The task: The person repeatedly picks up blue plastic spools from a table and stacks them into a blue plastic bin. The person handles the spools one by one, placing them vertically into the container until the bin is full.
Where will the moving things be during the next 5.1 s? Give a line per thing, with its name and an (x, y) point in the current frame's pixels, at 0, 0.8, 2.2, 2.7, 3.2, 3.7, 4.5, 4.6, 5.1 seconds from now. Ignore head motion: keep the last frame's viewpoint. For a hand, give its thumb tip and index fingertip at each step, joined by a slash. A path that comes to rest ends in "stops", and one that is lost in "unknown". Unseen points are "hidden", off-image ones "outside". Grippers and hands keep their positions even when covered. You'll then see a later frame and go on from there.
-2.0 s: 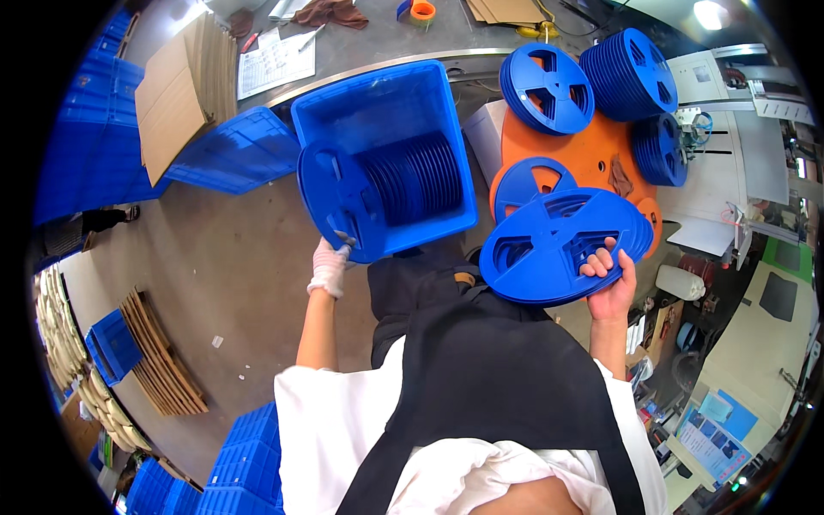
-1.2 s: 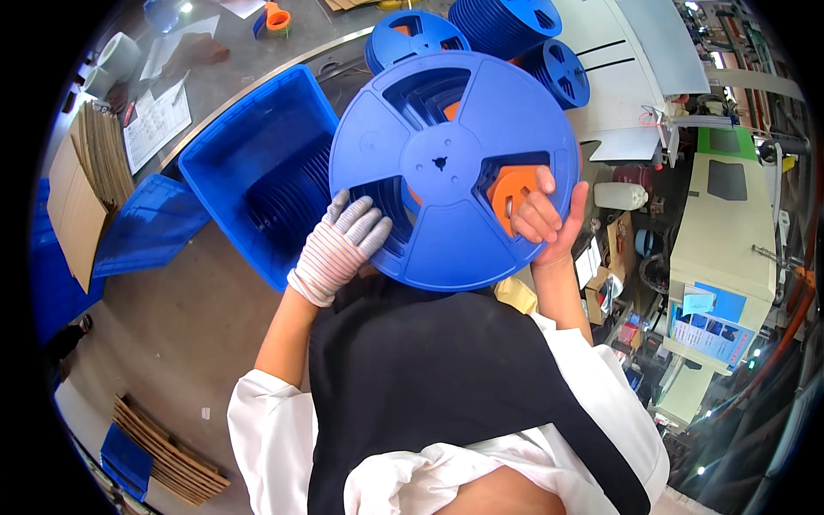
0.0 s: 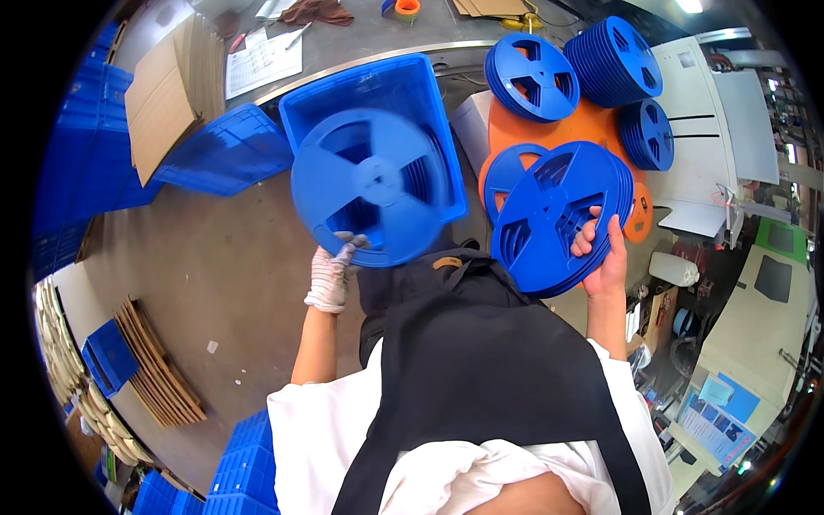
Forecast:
small bunch of blue spools: (561, 218) (562, 184) (593, 192) (557, 202) (555, 204) (565, 201) (536, 200) (535, 203) (529, 207)
blue plastic spool: hidden hidden (471, 146) (423, 161) (311, 195) hidden hidden hidden hidden
left hand: (353, 244)/(348, 233) (446, 233)/(472, 200) (422, 221)/(427, 211) (376, 232)/(378, 220) (321, 234)/(314, 230) (348, 202)/(318, 188) (528, 190)/(539, 147) (550, 228)/(567, 182) (551, 221)/(570, 183)
right hand: (616, 216)/(594, 209) (670, 236)/(640, 219) (637, 193)/(604, 181) (615, 201)/(583, 194) (613, 207)/(583, 201) (640, 224)/(603, 203) (649, 249)/(610, 256) (648, 253)/(610, 261) (642, 254)/(604, 263)

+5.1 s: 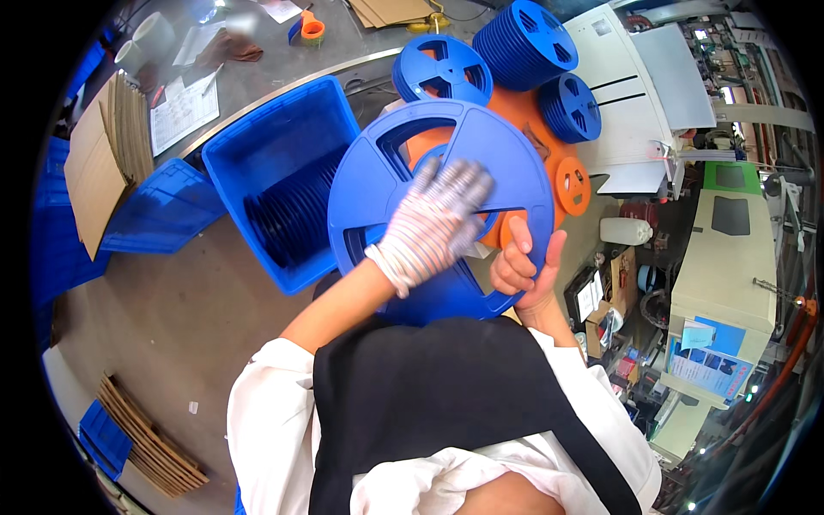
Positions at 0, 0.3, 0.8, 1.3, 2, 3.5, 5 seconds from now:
small bunch of blue spools: (440, 210) (450, 211) (448, 169) (504, 172) (526, 136) hidden hidden
blue plastic spool: hidden hidden (411, 164) (297, 192) (252, 192) (402, 189) (289, 195)
left hand: (469, 218)/(481, 176) (377, 214)/(369, 178) (411, 191)/(403, 170) (267, 215)/(332, 185) (234, 231)/(280, 176) (367, 212)/(412, 194) (264, 221)/(324, 172)
right hand: (568, 231)/(530, 249) (573, 227)/(538, 238) (504, 215)/(429, 190) (594, 184)/(551, 171) (619, 203)/(610, 188) (375, 323)/(330, 237) (468, 186)/(452, 154)

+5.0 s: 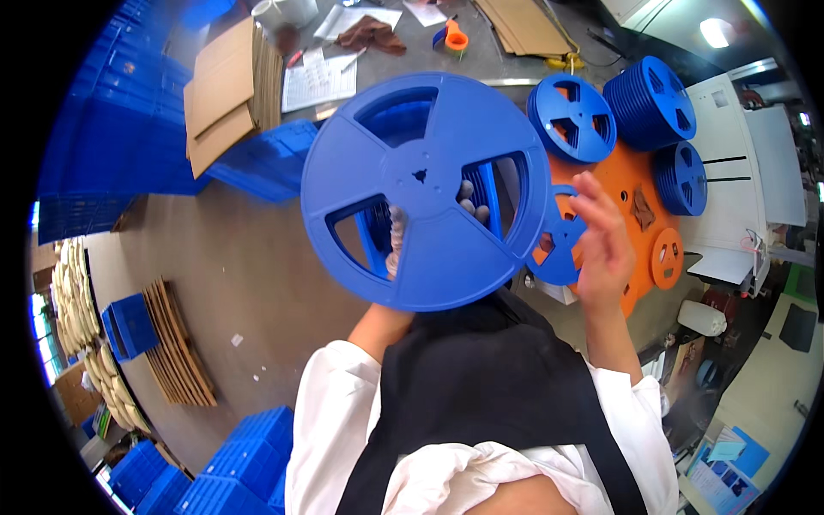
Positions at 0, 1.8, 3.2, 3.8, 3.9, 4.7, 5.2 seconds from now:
blue plastic spool: (422, 188) (462, 198) hidden hidden hidden hidden hidden
blue plastic spool: (559, 234) (559, 234) (497, 160) (506, 173) (496, 171) (526, 161) (528, 152)
left hand: (398, 203)/(462, 179) (432, 223)/(438, 220) (347, 184)/(346, 179) (487, 146)/(471, 113) (517, 153)/(492, 115) (443, 165)/(429, 143) (386, 199)/(377, 192)
right hand: (584, 229)/(578, 198) (494, 264)/(501, 243) (581, 193)/(569, 186) (591, 190)/(571, 182) (587, 185)/(566, 178) (606, 179)/(592, 169) (605, 165)/(585, 159)

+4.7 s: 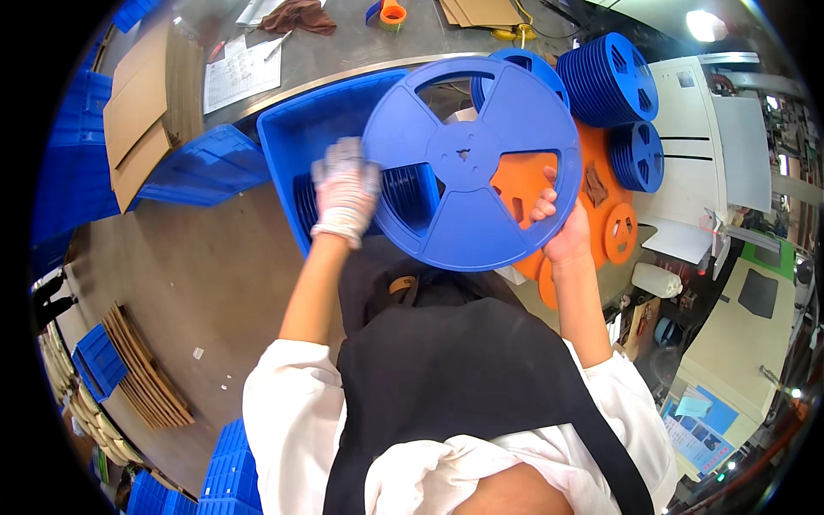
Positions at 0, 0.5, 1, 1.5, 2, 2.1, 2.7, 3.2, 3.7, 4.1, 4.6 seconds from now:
blue plastic spool: (469, 161) (470, 147) (445, 158) (417, 172) (409, 174) (409, 174) (440, 152) (413, 153) hidden hidden hidden
short stack of blue spools: (528, 75) (528, 75) (528, 75) (528, 75) (528, 75) (528, 75) (528, 75) (528, 75) (515, 95) (492, 124) (384, 225)
left hand: (373, 174)/(356, 148) (316, 213)/(306, 202) (323, 296)/(312, 287) (331, 318)/(318, 308) (362, 260)/(354, 255) (376, 235)/(369, 233) (423, 195)/(419, 180) (406, 216)/(403, 200) (376, 284)/(366, 275) (362, 223)/(354, 209) (435, 242)/(425, 184)
right hand: (562, 182)/(546, 171) (559, 160)/(537, 154) (495, 157)/(479, 162) (423, 181)/(434, 171) (446, 184)/(451, 171) (412, 205)/(425, 175) (467, 184)/(465, 164) (439, 188)/(451, 152) (488, 131)/(495, 115) (548, 149)/(536, 140) (507, 251)/(481, 235)

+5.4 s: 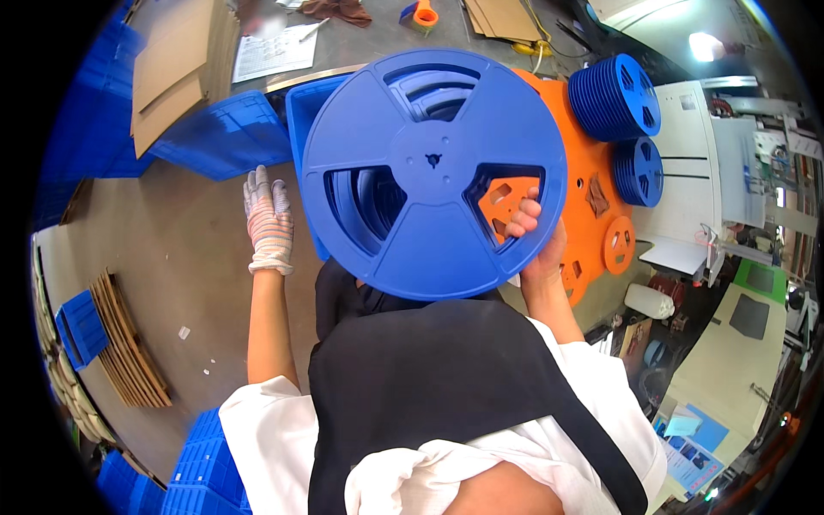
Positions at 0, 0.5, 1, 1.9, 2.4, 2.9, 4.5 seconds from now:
short stack of blue spools: (433, 173) (466, 160) (538, 172) (522, 205) stops
blue plastic spool: hidden (437, 157) (314, 167) (373, 190) (452, 133) (443, 143) (427, 163)
left hand: (280, 183)/(262, 166) (442, 187)/(394, 147) (276, 196)/(344, 180) (386, 189)/(401, 195) (434, 185)/(432, 170) (418, 204)/(426, 190) (347, 258)/(334, 243)
right hand: (556, 208)/(532, 191) (514, 215)/(486, 186) (537, 201)/(534, 187) (415, 247)/(421, 202) (466, 159)/(463, 152) (447, 168)/(448, 162) (475, 244)/(497, 221)

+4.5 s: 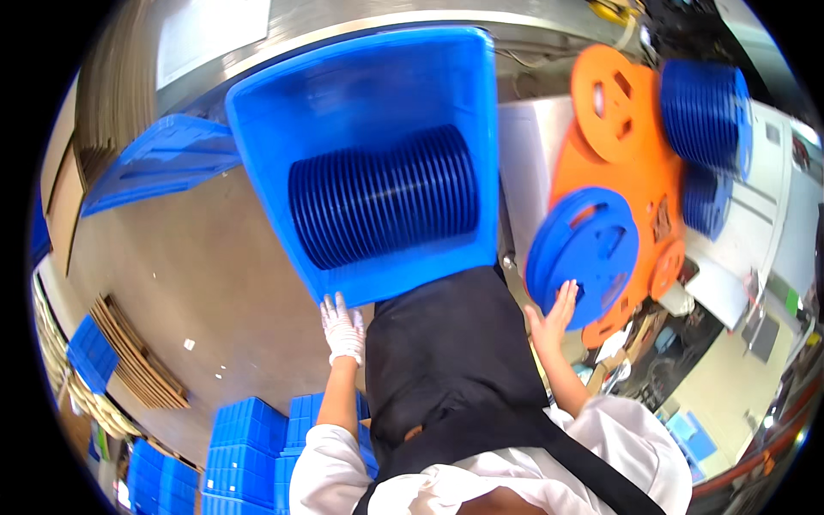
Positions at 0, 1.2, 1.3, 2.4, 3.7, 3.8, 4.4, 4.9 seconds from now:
short stack of blue spools: (582, 257) (562, 383) (557, 385) (607, 319) (676, 285) (663, 290) (606, 348) (685, 434)
left hand: (356, 312)/(336, 293) (626, 513)/outside (626, 513)/outside (390, 425)/(360, 431) (421, 358)/(401, 306) (438, 402)/(400, 348) (417, 379)/(353, 318) (610, 466)/(542, 395)
right hand: (523, 306)/(557, 282) (681, 452)/(671, 443) (678, 454)/(667, 446) (705, 421)/(696, 401) (727, 393)/(722, 363) (726, 399)/(723, 374) (714, 425)/(701, 406) outside/(681, 499)

